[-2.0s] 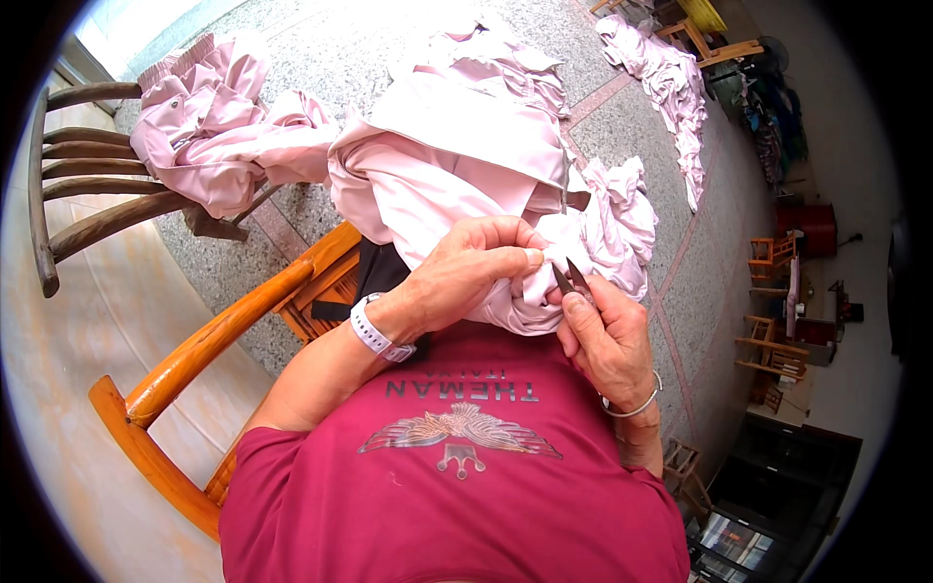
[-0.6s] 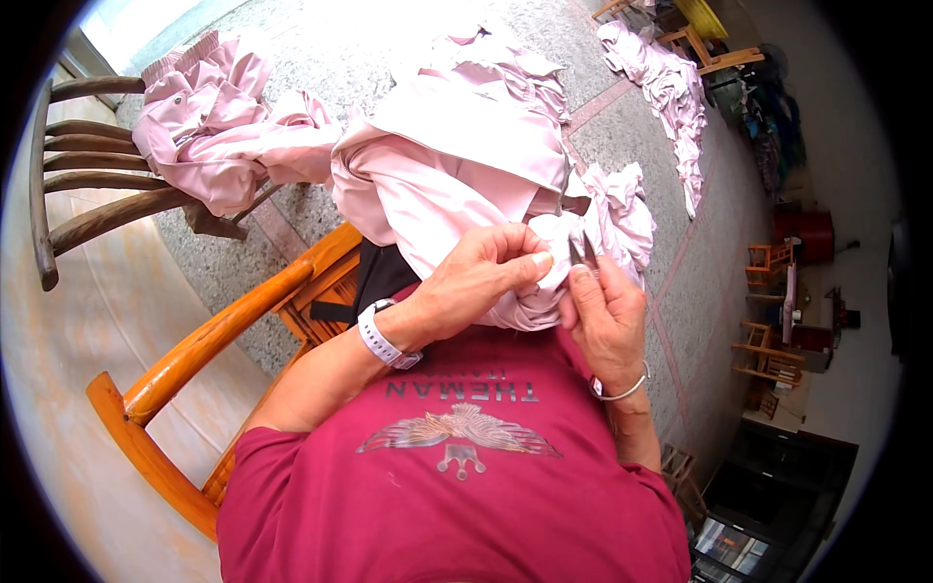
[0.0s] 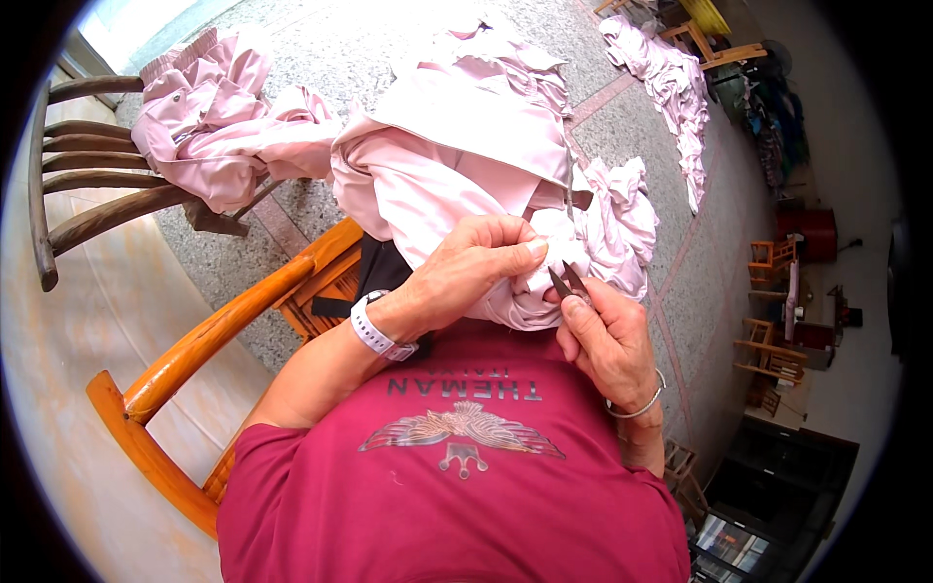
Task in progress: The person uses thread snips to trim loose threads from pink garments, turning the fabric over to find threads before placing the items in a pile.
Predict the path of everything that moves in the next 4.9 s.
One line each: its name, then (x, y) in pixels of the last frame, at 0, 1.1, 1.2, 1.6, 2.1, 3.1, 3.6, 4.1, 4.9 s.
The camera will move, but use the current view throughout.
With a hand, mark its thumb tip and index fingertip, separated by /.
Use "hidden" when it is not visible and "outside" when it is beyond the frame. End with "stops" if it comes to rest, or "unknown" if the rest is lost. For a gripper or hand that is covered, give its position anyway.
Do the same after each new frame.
black thread snips: (570, 284) (565, 279) (564, 278) (564, 275) (566, 249) (571, 282) (570, 289) (572, 289) (567, 278)
right hand: (571, 300)/(552, 305) (567, 292)/(548, 302) (565, 292)/(548, 302) (560, 288)/(546, 302) (562, 262)/(550, 285) (573, 299)/(561, 308) (572, 302)/(563, 315) (574, 302)/(565, 316) (565, 288)/(554, 309)

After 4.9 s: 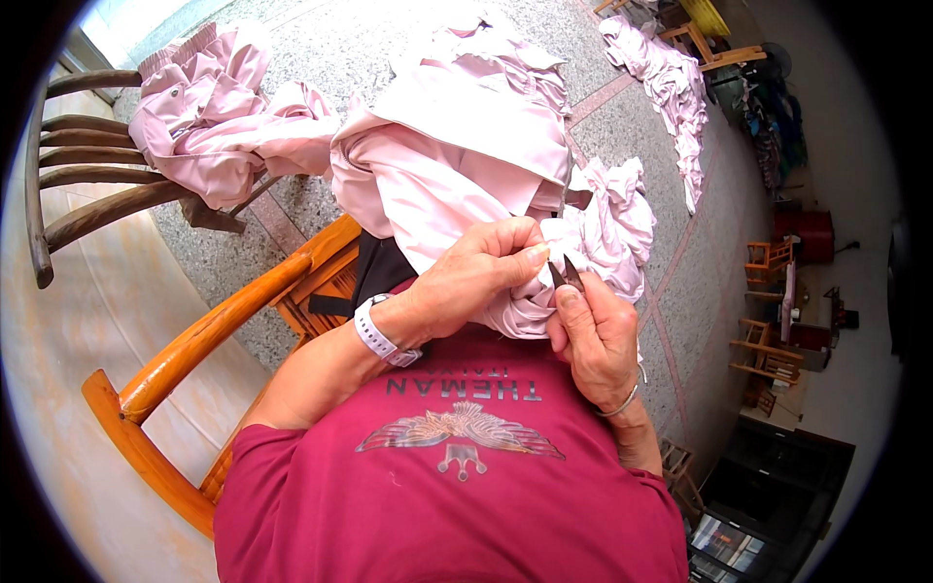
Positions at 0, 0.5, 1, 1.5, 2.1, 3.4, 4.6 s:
black thread snips: (567, 277) (580, 265) (580, 262) (583, 279) (618, 264) (663, 236) (651, 229)
pink jacket: (464, 178) (458, 175) (462, 176) (461, 177) (463, 175) (492, 163) (482, 170)
left hand: (549, 254)/(545, 269) (546, 238)/(540, 256) (544, 248)/(540, 264) (551, 248)/(544, 266) (551, 253)/(549, 266) (478, 201)/(490, 182) (456, 153)/(464, 182)
right hand: (565, 287)/(554, 308) (547, 280)/(558, 272) (562, 279)/(560, 278) (581, 293)/(569, 310) (606, 275)/(595, 287) (631, 243)/(627, 239) (633, 221)/(619, 228)

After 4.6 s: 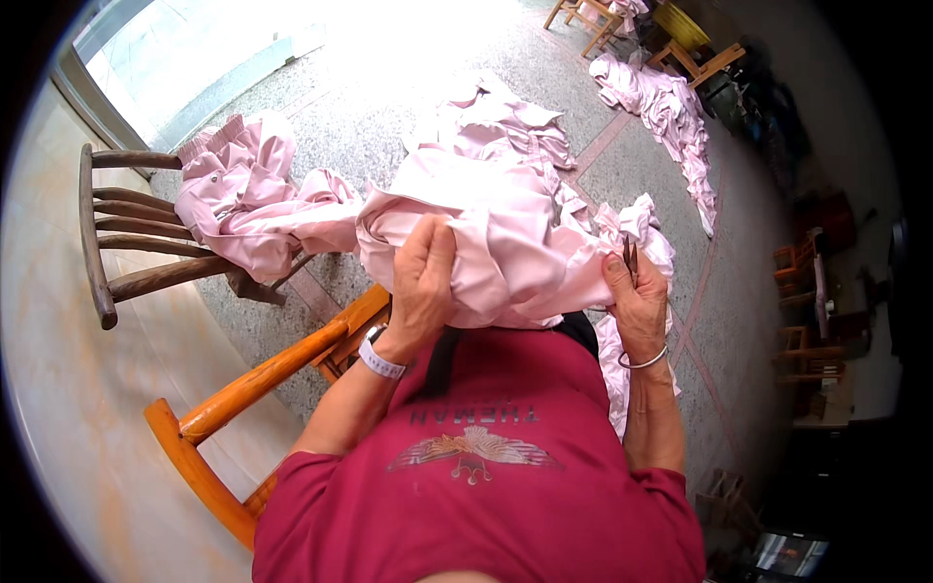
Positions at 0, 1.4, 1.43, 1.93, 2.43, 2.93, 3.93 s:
black thread snips: (631, 259) (596, 234) (598, 232) (648, 245) (755, 259) (725, 215) (664, 214)
pink jacket: (474, 236) (469, 237) (469, 238) (465, 243) (475, 243) (479, 253) (359, 214)
small pink fabric piece: hidden hidden hidden (600, 258) (683, 246) (652, 224) (617, 232)
left hand: (448, 226)/(460, 248) (473, 241)/(484, 257) (477, 242)/(486, 259) (458, 231)/(477, 253) (490, 264)/(492, 274) (488, 256)/(485, 196) (304, 176)/(295, 148)
right hand: (612, 256)/(603, 264) (557, 243)/(567, 250) (566, 238)/(574, 247) (634, 230)/(634, 242) (734, 239)/(727, 238) (701, 208)/(697, 204) (644, 212)/(642, 215)

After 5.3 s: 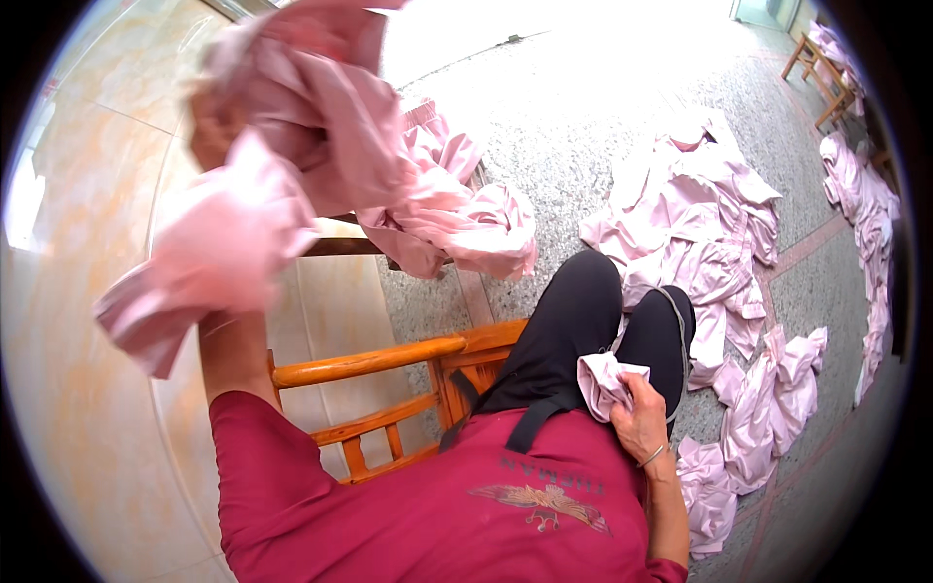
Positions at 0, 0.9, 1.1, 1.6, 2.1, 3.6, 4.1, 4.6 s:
black thread snips: (630, 391) (651, 367) (659, 352) (678, 357) (670, 377) (729, 350) stops
pink jacket: (277, 168) (436, 193) stops
small pink fabric piece: (605, 383) (620, 363) (622, 343) (636, 346) (624, 367) (559, 273) (571, 268) (553, 240)
left hand: (283, 139)/(281, 127) (390, 234)/(386, 229) (438, 234)/(439, 213) (625, 370)/(643, 315) (613, 373)/(632, 352) (552, 282)/(548, 275) (560, 275)/(552, 268) (613, 284)/(605, 279)
right hand: (622, 402)/(622, 379) (629, 384)/(635, 358) (631, 369)/(637, 340) (640, 366)/(654, 335) (637, 385)/(645, 358) (724, 339)/(729, 337) stops

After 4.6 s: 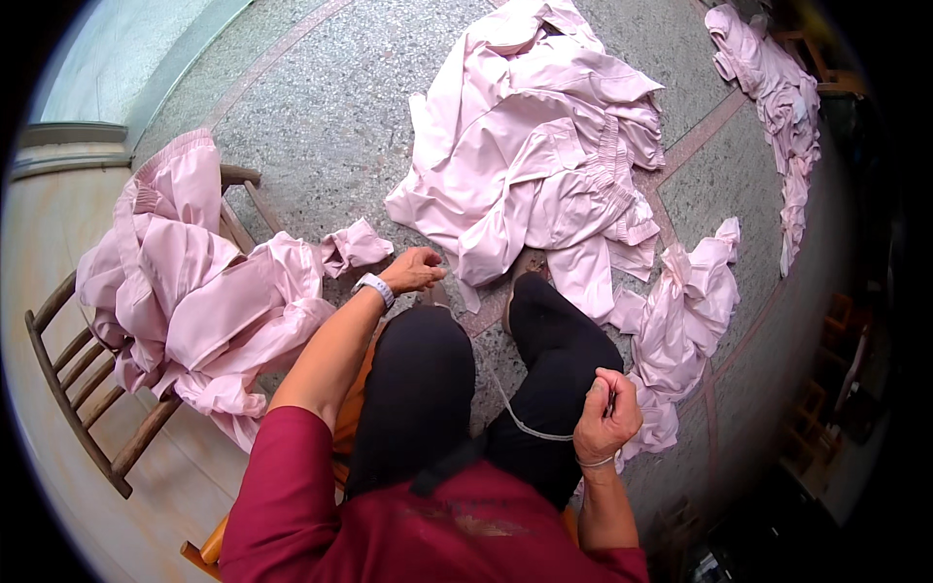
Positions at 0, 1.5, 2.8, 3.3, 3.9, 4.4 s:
black thread snips: (611, 398) (613, 413) (618, 427) (619, 426) (618, 427) (615, 410)
pink jacket: (513, 146) (527, 148) (516, 156) (519, 153) (519, 157) (537, 151)
left hand: (444, 272)/(436, 259) (431, 227)/(423, 223) (433, 213)/(437, 213) (455, 198)/(443, 183) (470, 244)/(460, 233) (524, 284)/(527, 284)
right hand: (599, 379)/(602, 373) (600, 394)/(603, 384) (608, 407)/(607, 399) (609, 407)/(608, 399) (608, 408)/(608, 400) (590, 391)/(613, 371)

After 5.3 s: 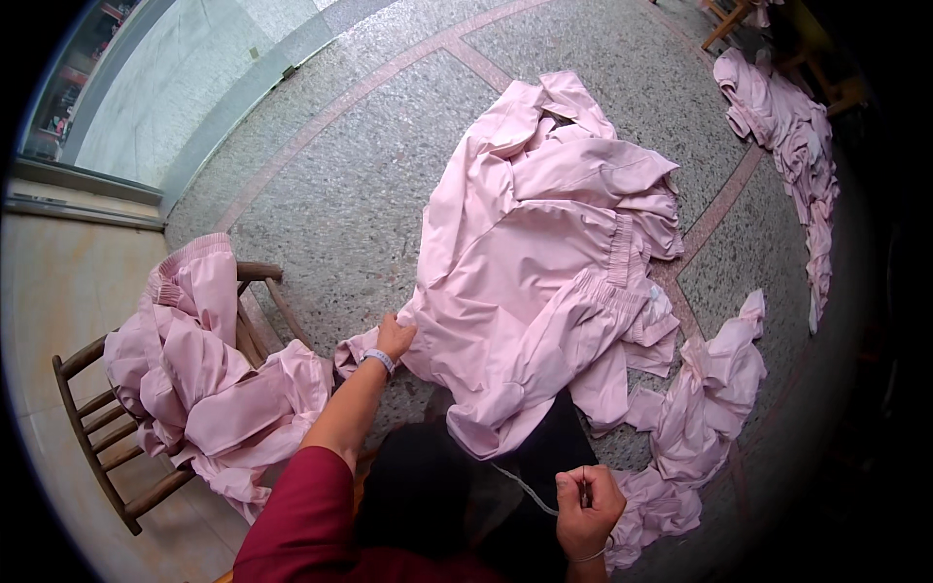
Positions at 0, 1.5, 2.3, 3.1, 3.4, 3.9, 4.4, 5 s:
black thread snips: (586, 494) (604, 464) outside hidden hidden hidden hidden outside
pink jacket: (525, 277) (507, 356) outside outside outside outside outside outside
left hand: (414, 324)/(395, 317) (480, 437)/(491, 424) (492, 562)/(533, 510) outside outside outside outside outside
right hand: (560, 476)/(573, 483) (557, 462)/(575, 438) outside unknown

